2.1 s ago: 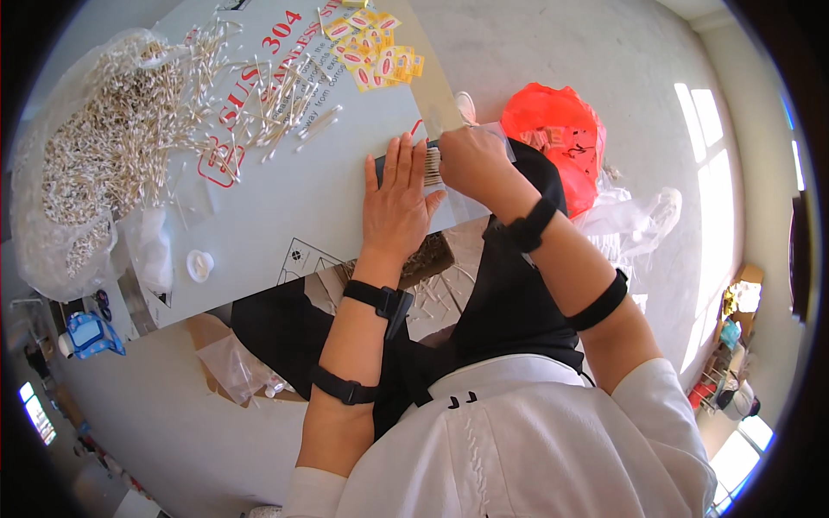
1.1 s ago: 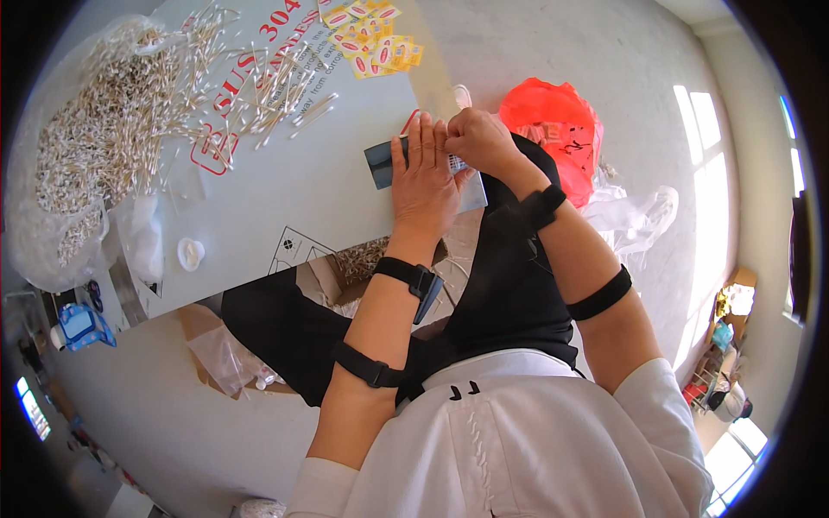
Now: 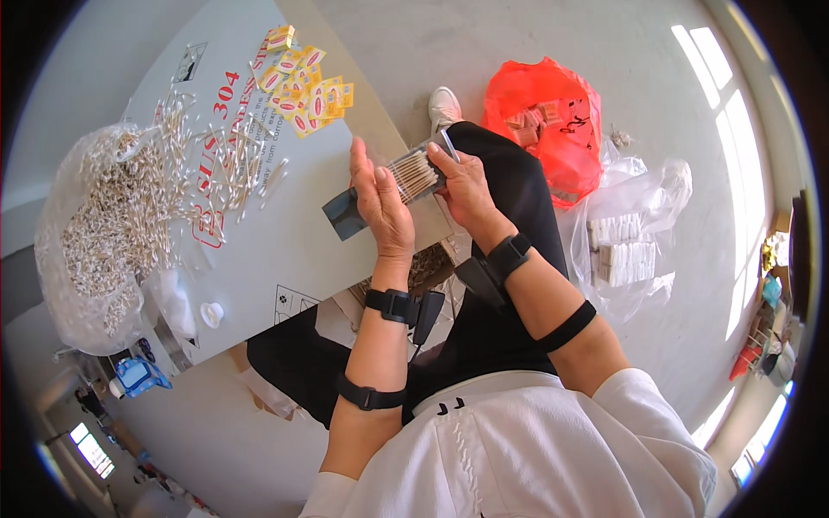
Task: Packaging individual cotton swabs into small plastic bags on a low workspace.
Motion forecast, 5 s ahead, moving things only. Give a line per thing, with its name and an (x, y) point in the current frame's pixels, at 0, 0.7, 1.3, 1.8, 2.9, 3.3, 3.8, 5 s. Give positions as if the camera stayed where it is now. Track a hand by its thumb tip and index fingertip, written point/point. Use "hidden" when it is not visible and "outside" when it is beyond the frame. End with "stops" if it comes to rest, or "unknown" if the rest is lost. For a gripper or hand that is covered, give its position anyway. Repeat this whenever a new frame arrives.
bunch of cotton swabs: (413, 175) (416, 177) (411, 178) (411, 179) (403, 181) (398, 187) (404, 182) (408, 179)
small clear plastic bag: (426, 164) (434, 160) (417, 175) (422, 171) (413, 176) (414, 176) (416, 173) (421, 175)
yellow paper label: hidden hidden hidden hidden hidden hidden (317, 117) (327, 141)
left hand: (375, 168)/(355, 142) (437, 200)/(394, 157) (373, 174)/(348, 147) (439, 207)/(387, 159) (355, 179)/(328, 154) (367, 190)/(326, 171) (350, 180)/(323, 153) (320, 135)/(307, 139)
right hand: (430, 146)/(424, 156) (427, 161)/(426, 164) (420, 144)/(416, 148) (431, 176)/(433, 182) (419, 171)/(427, 174) (421, 169)/(432, 173) (426, 155)/(427, 164) (425, 166)/(423, 170)

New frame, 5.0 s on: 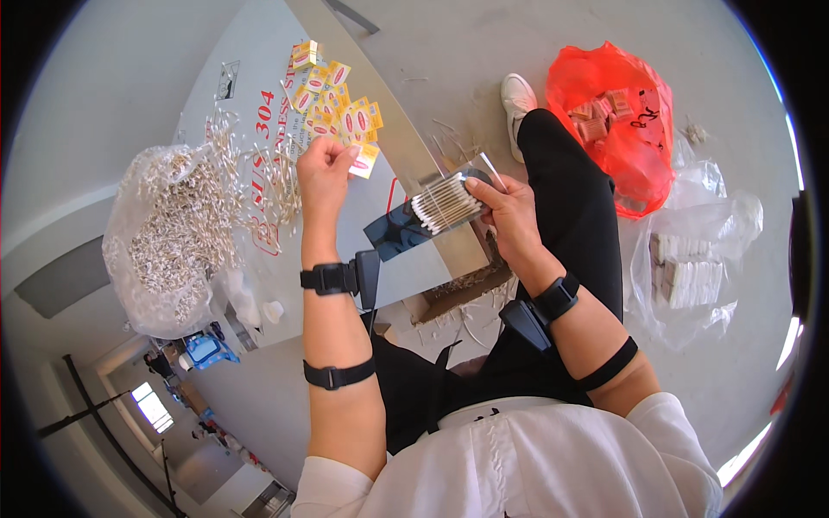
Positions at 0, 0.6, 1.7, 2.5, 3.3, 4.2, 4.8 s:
small clear plastic bag: (462, 193) (462, 193) (462, 193) (459, 193) (457, 194) (461, 193) (422, 211)
yellow paper label: (363, 159) (424, 216) (437, 203) stops
left hand: (357, 152)/(343, 158) (417, 201)/(406, 207) (413, 198)/(416, 193) (460, 222)/(398, 193) unknown
right hand: (465, 183)/(465, 186) (462, 184)/(462, 183) (462, 185)/(460, 184) (460, 170)/(458, 176) (469, 187)/(474, 202) (514, 163)/(514, 160) (380, 237)/(362, 230)

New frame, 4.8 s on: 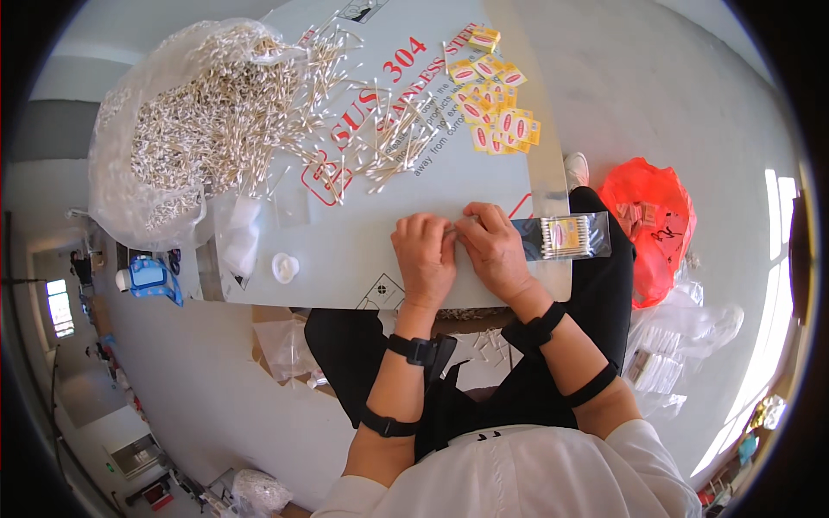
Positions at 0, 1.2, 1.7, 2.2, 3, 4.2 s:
bunch of cotton swabs: hidden (440, 235) (441, 220) (444, 217) (448, 213) (443, 219)
left hand: (446, 230)/(443, 221) (426, 232)/(423, 226) (442, 212)/(405, 172) (436, 220)/(414, 184) (447, 217)/(422, 176) (421, 214)/(422, 202)
right hand: (471, 239)/(462, 224) (422, 188)/(427, 181) (435, 185)/(439, 174) (451, 173)/(453, 170) (457, 188)/(456, 188) (467, 221)/(462, 208)

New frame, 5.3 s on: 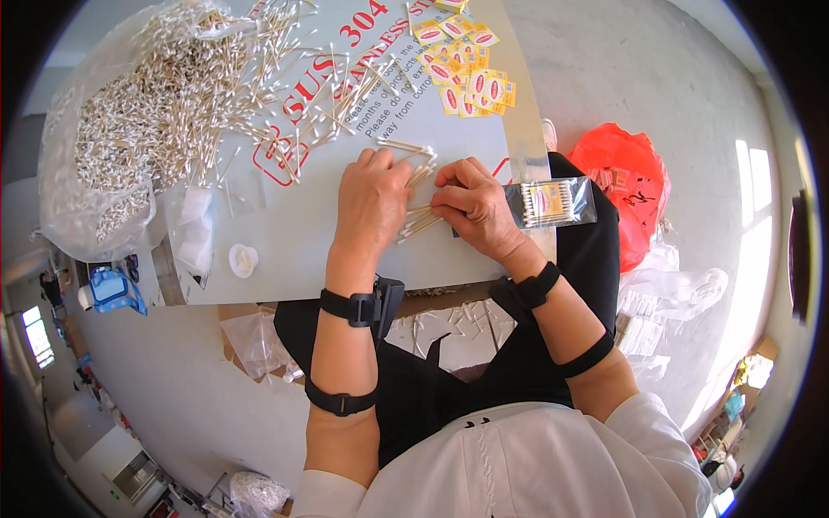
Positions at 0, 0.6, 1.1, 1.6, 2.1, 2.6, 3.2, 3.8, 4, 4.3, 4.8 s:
left hand: (404, 192)/(400, 181) (396, 174)/(394, 169) (401, 157)/(402, 144) (402, 159)/(399, 157) (405, 171)/(407, 169) (397, 155)/(399, 153) (412, 204)/(412, 200) (401, 152)/(402, 141) (408, 126)/(412, 112) (409, 181)/(413, 171) (409, 203)/(408, 198)
right hand: (441, 211)/(441, 205) (439, 210)/(442, 205) (439, 211)/(442, 205) (439, 211)/(442, 206) (439, 212)/(440, 205) (438, 210)/(440, 205) (437, 208)/(440, 205) (446, 202)/(443, 193) (463, 189)/(462, 169) (465, 199)/(465, 177) (451, 186)/(458, 187)

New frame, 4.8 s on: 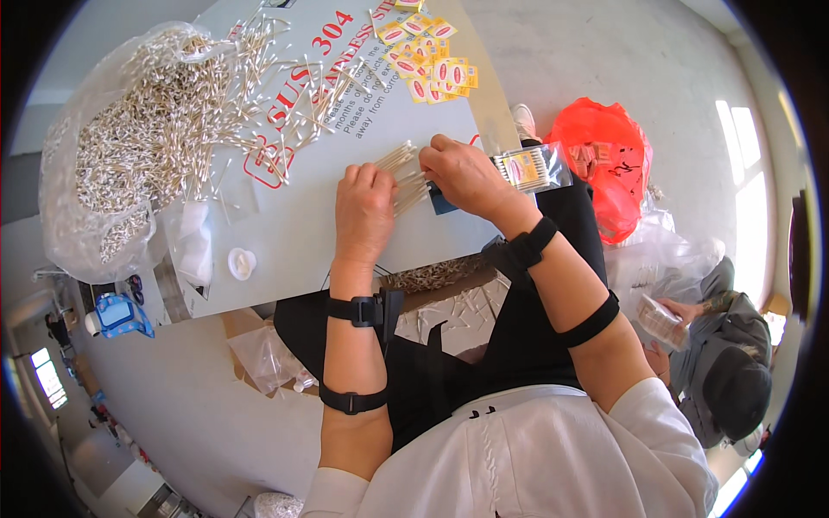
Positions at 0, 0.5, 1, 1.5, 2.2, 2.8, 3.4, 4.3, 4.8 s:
bunch of cotton swabs: (404, 177) (399, 177) (401, 178) (402, 185) (419, 180) (416, 184) (420, 182) (424, 183) (426, 179)
left hand: (393, 192)/(390, 187) (387, 193)/(386, 191) (394, 200)/(385, 180) (402, 185)/(381, 156) (439, 195)/(402, 151) (367, 170)/(346, 141) (459, 213)/(432, 162) (385, 174)/(356, 140) (428, 193)/(381, 146)
right hand: (430, 171)/(436, 171) (438, 191)/(438, 184) (444, 179)/(443, 166) (434, 145)/(428, 127) (464, 138)/(445, 123) (457, 140)/(440, 124) (476, 137)/(451, 125) (465, 136)/(444, 124) (483, 152)/(462, 136)

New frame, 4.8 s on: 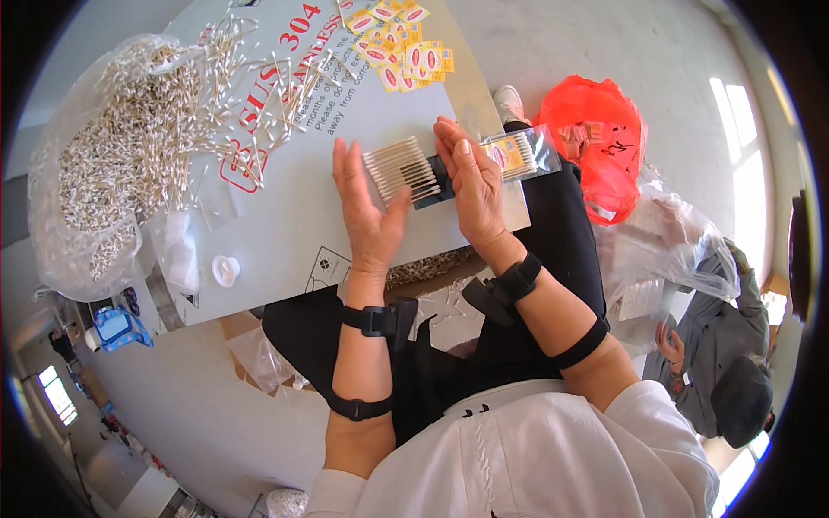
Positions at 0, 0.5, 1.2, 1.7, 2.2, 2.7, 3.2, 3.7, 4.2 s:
left hand: (405, 187)/(352, 141) (352, 160)/(334, 133) (422, 219)/(384, 171) unknown
right hand: (461, 140)/(439, 123) (437, 129)/(420, 112) (441, 180)/(441, 176) (442, 188)/(441, 186) (438, 180)/(435, 177) (433, 165)/(429, 161) (425, 154)/(423, 153) (422, 148)/(419, 144) (417, 153)/(417, 149)

